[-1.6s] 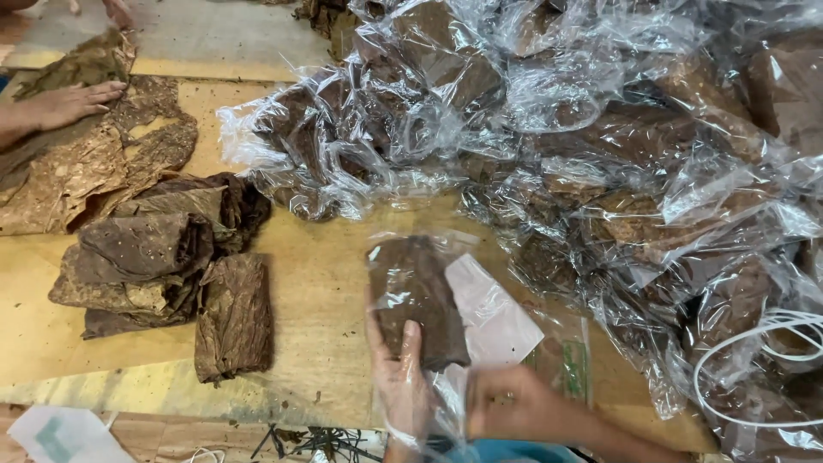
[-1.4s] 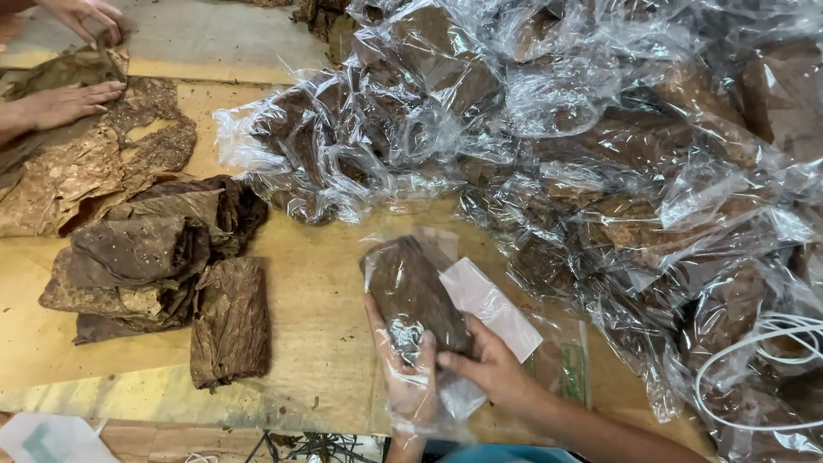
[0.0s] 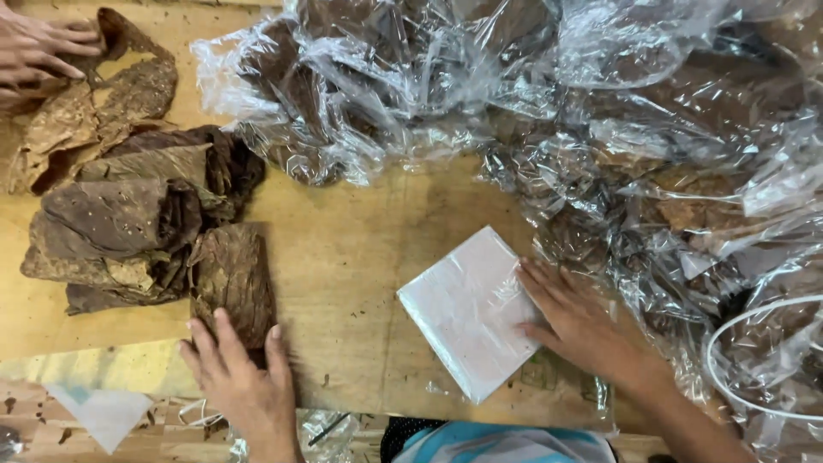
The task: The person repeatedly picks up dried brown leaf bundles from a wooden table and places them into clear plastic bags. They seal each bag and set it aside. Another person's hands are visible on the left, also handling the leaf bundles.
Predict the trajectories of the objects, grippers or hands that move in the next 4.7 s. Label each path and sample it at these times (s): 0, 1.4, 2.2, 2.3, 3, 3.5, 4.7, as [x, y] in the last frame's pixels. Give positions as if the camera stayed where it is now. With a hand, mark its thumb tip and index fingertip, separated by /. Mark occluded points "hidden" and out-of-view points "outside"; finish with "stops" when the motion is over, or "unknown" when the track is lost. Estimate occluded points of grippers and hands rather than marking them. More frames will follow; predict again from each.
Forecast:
clear plastic bag: hidden [599, 201] [474, 246] [465, 252] [460, 222] [448, 223] [403, 267]
left hand: [282, 330]/[217, 313] [509, 353]/[497, 306] [374, 303]/[367, 303] [364, 307]/[355, 307] [339, 284]/[345, 292] [330, 287]/[327, 289] [468, 308]/[462, 296]
right hand: [519, 328]/[518, 268] [657, 204]/[644, 220] [627, 186]/[538, 198] [625, 185]/[529, 194] [553, 179]/[550, 180] [551, 177]/[541, 179] [469, 299]/[475, 292]

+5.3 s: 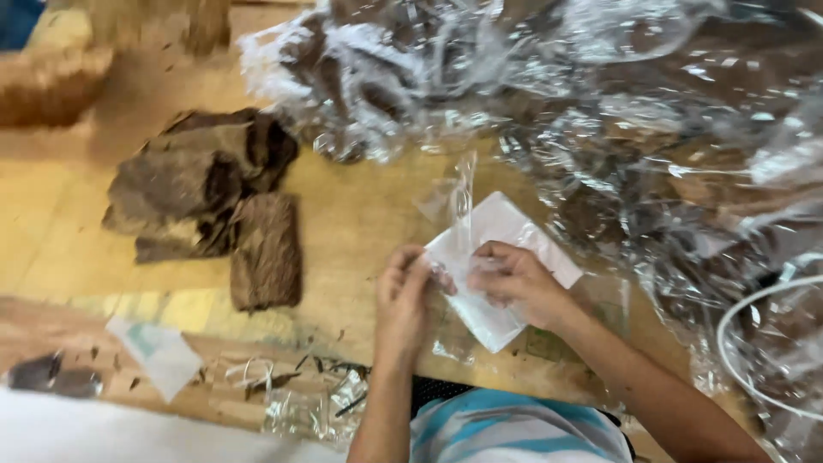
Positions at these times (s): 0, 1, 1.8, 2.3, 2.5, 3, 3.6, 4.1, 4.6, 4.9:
rolled brown leaf bundle: [266, 252] [291, 238] [458, 245] [458, 236] [441, 241] [441, 280] [451, 264] [445, 252] [441, 252] [449, 243]
clear plastic bag: [457, 231] [499, 222] [476, 177] [467, 184] [451, 187] [451, 205] [435, 190] [439, 225] [442, 234] [445, 218]
left hand: [428, 258]/[431, 253] [302, 251]/[269, 260] [443, 281]/[435, 238] [437, 262]/[432, 223] [424, 270]/[417, 234] [431, 258]/[433, 256] [449, 268]/[449, 266] [457, 258]/[447, 242] [428, 260]/[433, 258] [426, 286]/[421, 275]
right hand: [470, 281]/[474, 265] [536, 270]/[558, 209] [495, 205]/[490, 197] [469, 265]/[458, 247] [489, 242]/[480, 232] [464, 280]/[444, 265] [455, 237]/[453, 209] [474, 293]/[471, 255] [492, 335]/[487, 331] [498, 335]/[495, 332]

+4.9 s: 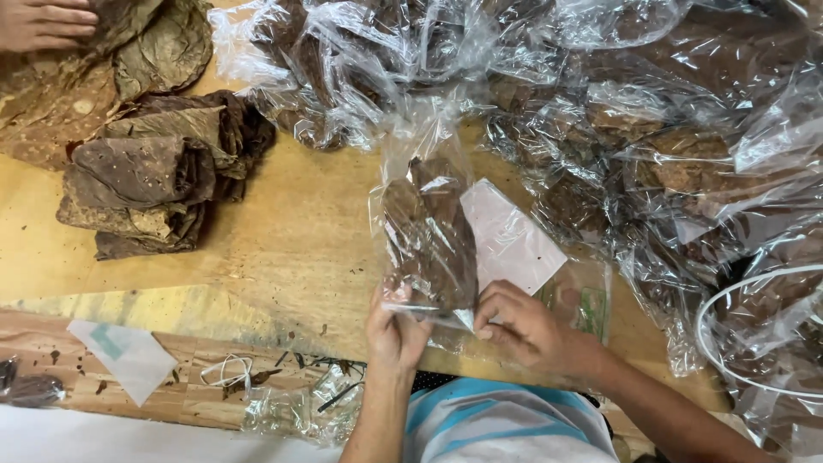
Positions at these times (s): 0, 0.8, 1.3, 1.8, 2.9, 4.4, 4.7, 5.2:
rolled brown leaf bundle: [428, 242] [443, 229] [426, 240] [375, 219] hidden hidden hidden hidden
clear plastic bag: [424, 216] [443, 222] [432, 227] [378, 238] hidden hidden hidden hidden
left hand: [406, 285]/[401, 274] [431, 267]/[405, 239] [418, 288]/[391, 247] [378, 269]/[351, 238] [425, 304]/[431, 280] [222, 179]/[161, 149] [227, 185]/[168, 148] [212, 187]/[169, 154]
right hand: [479, 334]/[476, 331] [453, 353]/[441, 343] [458, 389]/[446, 383] [469, 363]/[455, 318] outside [535, 301]/[531, 271] stops

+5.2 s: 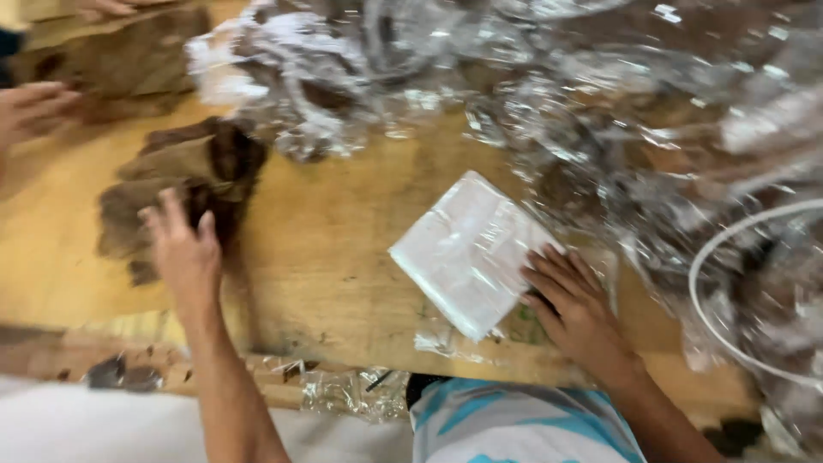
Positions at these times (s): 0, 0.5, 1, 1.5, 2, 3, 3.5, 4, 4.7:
dark leaf bundle in clear bag: [693, 6] [693, 6] [693, 6] [693, 6] outside [490, 279] [492, 305] [502, 300] outside
left hand: [210, 219]/[169, 195] [454, 289]/[457, 240] [419, 94]/[419, 45] [647, 107]/[676, 65] [582, 24]/outside [347, 212]/[349, 220] [373, 302]/[401, 285] [465, 317]/[490, 254] outside
right hand: [526, 299]/[522, 270] [532, 297]/[527, 270] [529, 302]/[523, 272] [530, 298]/[525, 270] [533, 303]/[532, 267] [521, 311]/[520, 276] [525, 328]/[521, 300] [530, 310]/[522, 257] [599, 287]/[589, 262]

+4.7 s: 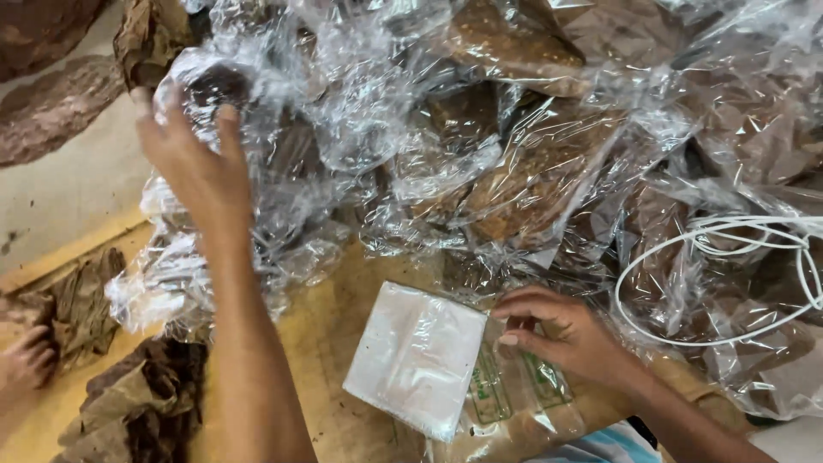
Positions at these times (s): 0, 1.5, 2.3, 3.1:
folded brown leaf bundle in clear bag: [460, 121] [447, 294] [421, 337] [410, 393]
left hand: [232, 106]/[185, 93] [373, 446]/[359, 455] outside/[347, 423] outside/[332, 395]
right hand: [507, 338]/[492, 319] [430, 358]/[425, 332] [438, 339]/[429, 315] [421, 389]/[421, 362]

